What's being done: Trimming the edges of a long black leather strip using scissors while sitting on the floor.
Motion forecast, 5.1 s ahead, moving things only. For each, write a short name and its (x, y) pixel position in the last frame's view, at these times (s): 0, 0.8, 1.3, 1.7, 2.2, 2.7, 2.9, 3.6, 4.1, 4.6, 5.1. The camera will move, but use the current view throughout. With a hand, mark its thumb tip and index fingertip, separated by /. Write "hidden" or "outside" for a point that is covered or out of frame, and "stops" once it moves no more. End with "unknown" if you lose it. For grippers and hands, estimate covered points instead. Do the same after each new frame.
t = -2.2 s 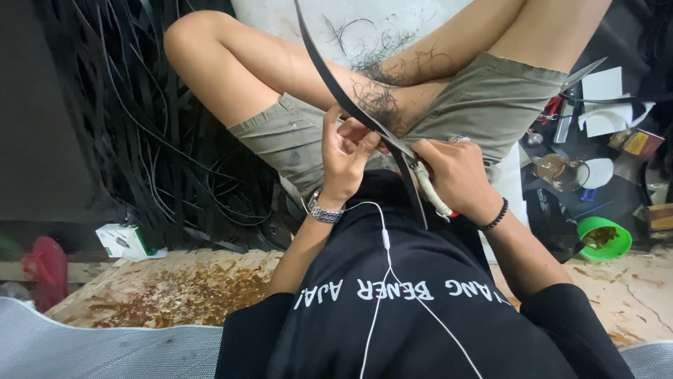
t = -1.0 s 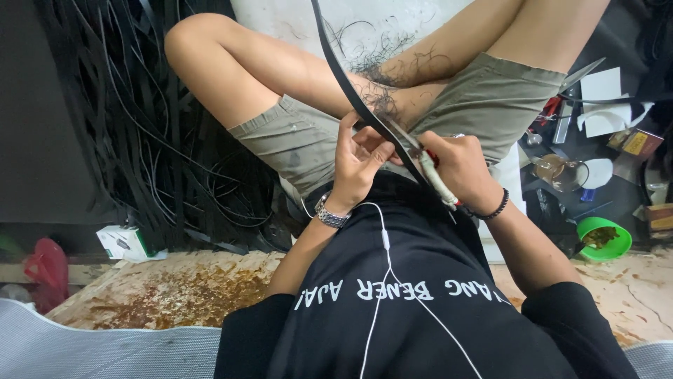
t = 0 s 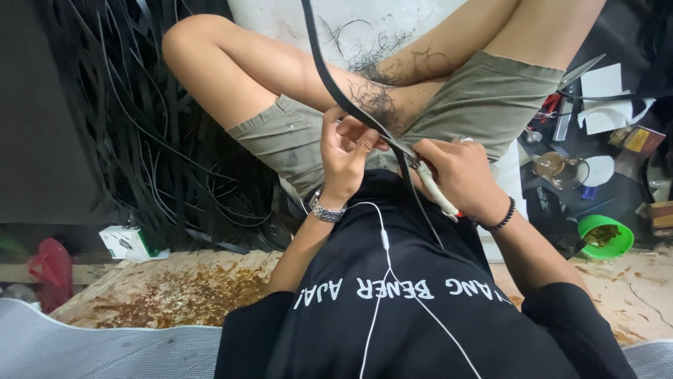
long black leather strip: (355, 112) (356, 115) (358, 115) (374, 113) (378, 115) (372, 123) (361, 122) (362, 118) (366, 121) (375, 120) (357, 123)
scissors with white-wrapped handle: (417, 165) (413, 160) (414, 143) (425, 146) (423, 148) (438, 129) (431, 155) (416, 163) (417, 160) (426, 149) (426, 152)
left hand: (373, 131)/(354, 106) (376, 136)/(354, 103) (375, 135)/(349, 98) (392, 142)/(374, 106) (383, 136)/(373, 105) (376, 134)/(366, 107) (364, 129)/(348, 103) (379, 138)/(361, 110) (386, 144)/(368, 111) (391, 147)/(371, 110) (346, 120)/(326, 93)
right hand: (412, 167)/(420, 159) (408, 154)/(421, 155) (406, 142)/(417, 141) (406, 151)/(415, 149) (402, 153)/(410, 154) (414, 135)/(413, 139) (421, 164)/(430, 142) (416, 161)/(418, 157) (422, 153)/(421, 156) (408, 150)/(413, 158) (414, 160)/(419, 151)

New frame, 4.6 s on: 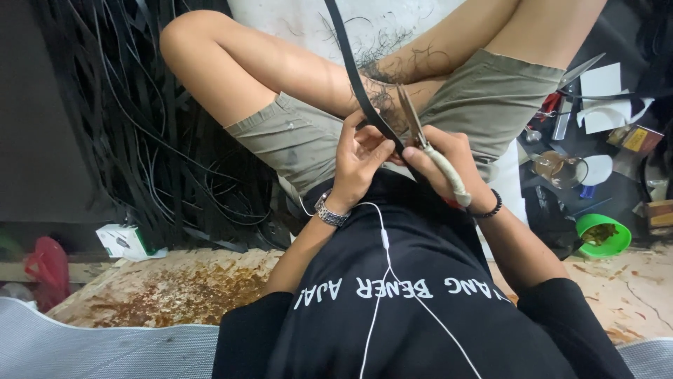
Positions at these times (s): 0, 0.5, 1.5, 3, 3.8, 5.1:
long black leather strip: (375, 118) (357, 121) (361, 117) stops
scissors with white-wrapped handle: (426, 147) (426, 150) (412, 158) stops
left hand: (391, 145)/(371, 108) (346, 118)/(327, 90) (378, 138)/(357, 106) (376, 131)/(362, 110) (382, 140)/(362, 108) (372, 128)/(354, 103)
right hand: (408, 148)/(413, 156) (414, 158)/(419, 149) (411, 155)/(417, 154) (415, 155)/(417, 152) (417, 150)/(417, 152) (407, 162)/(415, 151)

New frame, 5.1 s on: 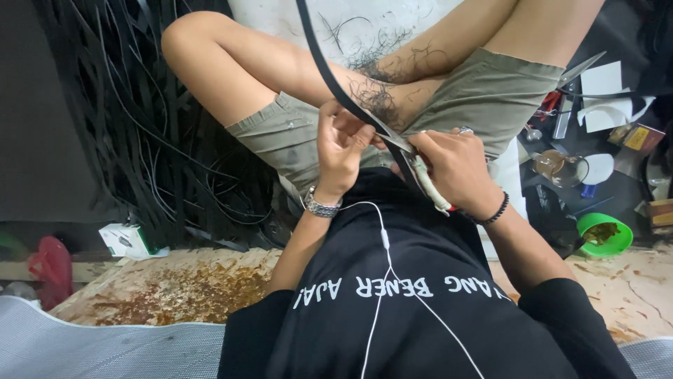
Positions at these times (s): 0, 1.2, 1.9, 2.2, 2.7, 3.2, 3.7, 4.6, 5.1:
long black leather strip: (363, 115) (368, 117) (367, 121) (367, 123) (367, 124) (369, 123) (370, 124) (381, 123) (367, 121)
left hand: (371, 127)/(353, 102) (382, 137)/(370, 104) (353, 116)/(341, 85) (354, 120)/(334, 88) (363, 128)/(346, 101) (368, 131)/(351, 102) (355, 118)/(337, 90) (376, 129)/(366, 101) (349, 110)/(332, 88)
right hand: (407, 161)/(414, 149) (413, 149)/(416, 152) (407, 161)/(412, 162) (405, 168)/(416, 158) (405, 167)/(417, 159) (404, 162)/(420, 161) (409, 165)/(412, 170) (409, 165)/(414, 159) (411, 172)/(414, 157)

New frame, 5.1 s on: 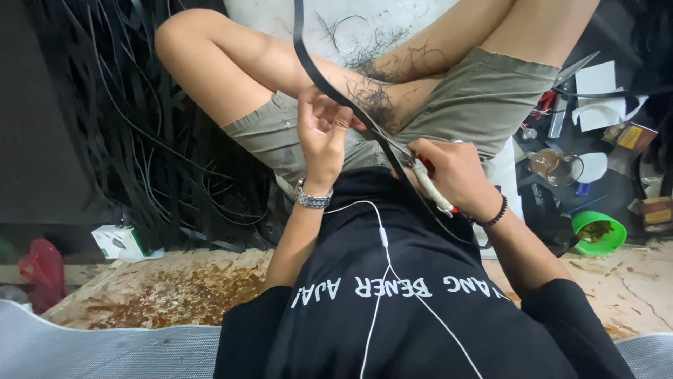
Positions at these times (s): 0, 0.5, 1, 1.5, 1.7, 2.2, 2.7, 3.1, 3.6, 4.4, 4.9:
scissors with white-wrapped handle: (415, 162) (408, 156) (409, 151) (422, 139) (419, 150) (417, 157) (405, 151) (406, 152) (414, 139) (413, 153) (411, 154)
left hand: (347, 108)/(330, 85) (364, 119)/(346, 99) (373, 128)/(358, 104) (378, 131)/(364, 104) (378, 128)/(365, 102) (342, 101)/(325, 75) (362, 121)/(340, 91) (368, 127)/(344, 95) (375, 132)/(352, 101) (359, 113)/(344, 89) (363, 117)/(348, 98)
right hand: (409, 170)/(412, 155) (415, 152)/(414, 154) (416, 143)/(414, 150) (405, 144)/(413, 147) (399, 153)/(412, 161) (407, 164)/(419, 153) (404, 153)/(407, 146) (410, 149)/(408, 149) (403, 146)/(410, 149) (404, 160)/(412, 146) (414, 149)/(415, 153)

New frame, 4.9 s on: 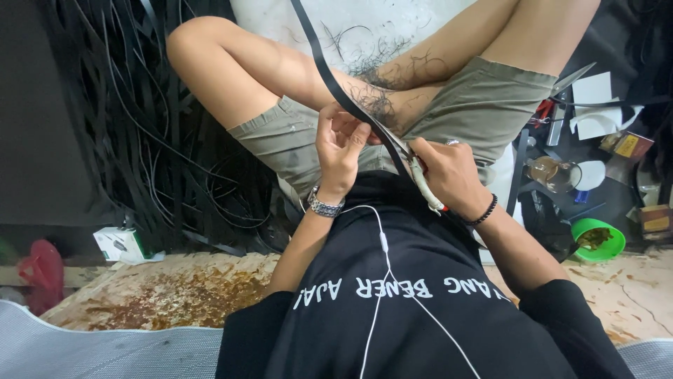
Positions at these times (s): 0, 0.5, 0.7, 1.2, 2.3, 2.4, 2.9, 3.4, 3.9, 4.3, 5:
scissors with white-wrapped handle: (412, 160) (413, 158) (412, 155) (425, 147) (426, 155) (422, 163) (412, 163) (413, 162) (417, 154) (417, 161) (411, 160)
left hand: (366, 123)/(352, 105) (372, 129)/(353, 107) (379, 134)/(359, 108) (382, 138)/(365, 106) (358, 121)/(343, 95) (358, 120)/(342, 95) (367, 124)/(352, 105) (372, 130)/(357, 109) (380, 136)/(367, 108) (368, 125)/(358, 95) (370, 122)/(359, 98)
right hand: (415, 155)/(417, 159) (417, 151)/(417, 156) (414, 150)/(418, 155) (407, 148)/(415, 162) (419, 159)/(421, 143) (417, 166)/(420, 147) (416, 158)/(415, 158) (417, 154)/(414, 158) (415, 150)/(415, 154) (401, 163)/(412, 168) (405, 162)/(412, 155)

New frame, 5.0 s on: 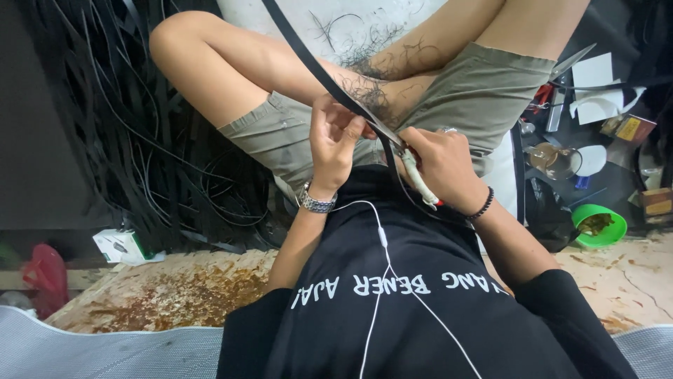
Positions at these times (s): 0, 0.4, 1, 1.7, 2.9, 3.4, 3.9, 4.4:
scissors with white-wrapped handle: (405, 154) (407, 152) (421, 133) (406, 153) (409, 151) (417, 142) (405, 157) (411, 155)
left hand: (360, 116)/(348, 93) (366, 122)/(348, 92) (372, 124)/(357, 90) (357, 118)/(335, 85) (384, 138)/(367, 95) (384, 140)/(365, 97) (353, 120)/(345, 95) (351, 118)/(326, 85)
right hand: (398, 156)/(405, 148) (405, 151)/(408, 147) (403, 133)/(403, 142) (400, 154)/(404, 142) (412, 140)/(414, 147) (401, 148)/(406, 152) (392, 158)/(402, 151) (407, 160)/(414, 147)

